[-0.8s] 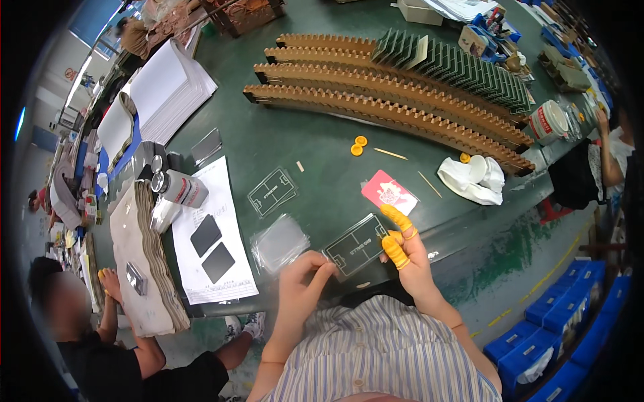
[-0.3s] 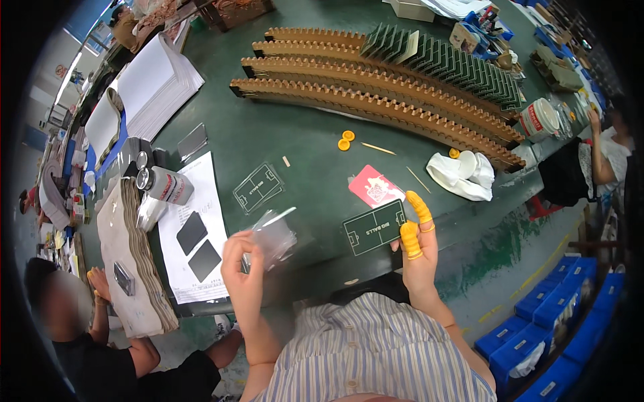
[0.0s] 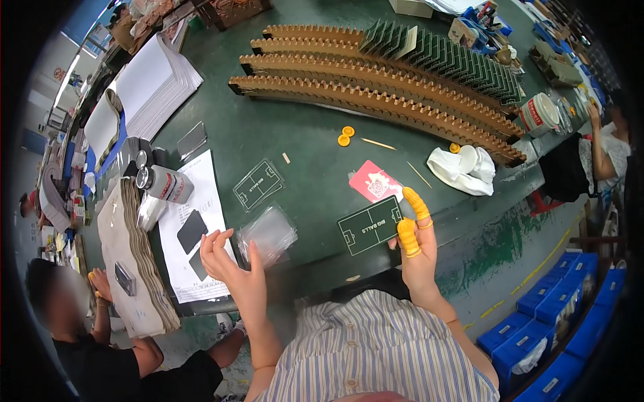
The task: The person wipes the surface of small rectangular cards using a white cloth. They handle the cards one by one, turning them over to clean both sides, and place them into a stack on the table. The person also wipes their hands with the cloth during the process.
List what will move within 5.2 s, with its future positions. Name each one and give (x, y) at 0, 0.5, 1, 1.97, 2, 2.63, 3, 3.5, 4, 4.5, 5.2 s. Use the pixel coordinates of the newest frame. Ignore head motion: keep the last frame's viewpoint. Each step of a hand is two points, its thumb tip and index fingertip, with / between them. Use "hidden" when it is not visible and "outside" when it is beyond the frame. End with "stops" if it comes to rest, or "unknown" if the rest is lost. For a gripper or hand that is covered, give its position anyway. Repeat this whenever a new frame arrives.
green soccer-pitch card with cream back: (370, 225) (367, 232) (362, 238) (365, 233) (366, 235) (379, 236) (376, 238) (375, 239) (361, 236) (367, 236) (362, 242)
white cloth: (456, 175) (456, 175) (456, 175) (461, 165) (461, 164) (398, 248) (389, 247) (386, 249) (486, 199) (491, 190) (488, 192)
left hand: (248, 247)/(232, 238) (349, 263)/(328, 230) (328, 234)/(345, 234) (335, 242)/(354, 231) (335, 243)/(354, 231) (349, 247)/(364, 230) (347, 250)/(362, 233) (344, 249)/(360, 234) (330, 242)/(349, 234) (335, 244)/(353, 233) (345, 253)/(347, 239)
right hand: (402, 226)/(406, 194) (396, 235)/(404, 198) (388, 236)/(396, 199) (438, 178)/(445, 164) (439, 175)/(446, 159) (398, 266)/(388, 259) (392, 263)/(379, 256) (389, 267)/(373, 257) (481, 207)/(485, 201) (453, 198)/(460, 182) (385, 246)/(400, 209)

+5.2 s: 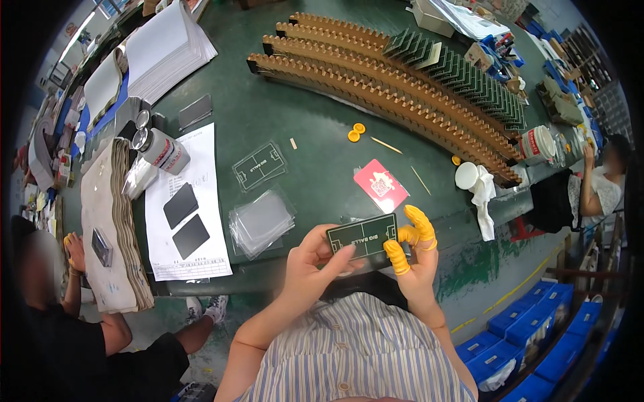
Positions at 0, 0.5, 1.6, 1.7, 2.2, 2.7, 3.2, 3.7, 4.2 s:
green soccer-pitch card with cream back: (362, 237) (340, 228) (344, 228) (344, 227) (337, 228) (350, 229) stops
left hand: (345, 245)/(347, 232) (327, 240)/(322, 233) (329, 237)/(329, 231) (329, 237)/(329, 231) (327, 237)/(326, 232) (335, 235)/(332, 236) (333, 237)/(330, 236) stops
right hand: (383, 244)/(403, 210) (405, 201)/(414, 180) (378, 199)/(387, 179) (379, 198)/(389, 177) (415, 218)/(420, 188) (374, 254)/(380, 236) (361, 256)/(360, 244) stops

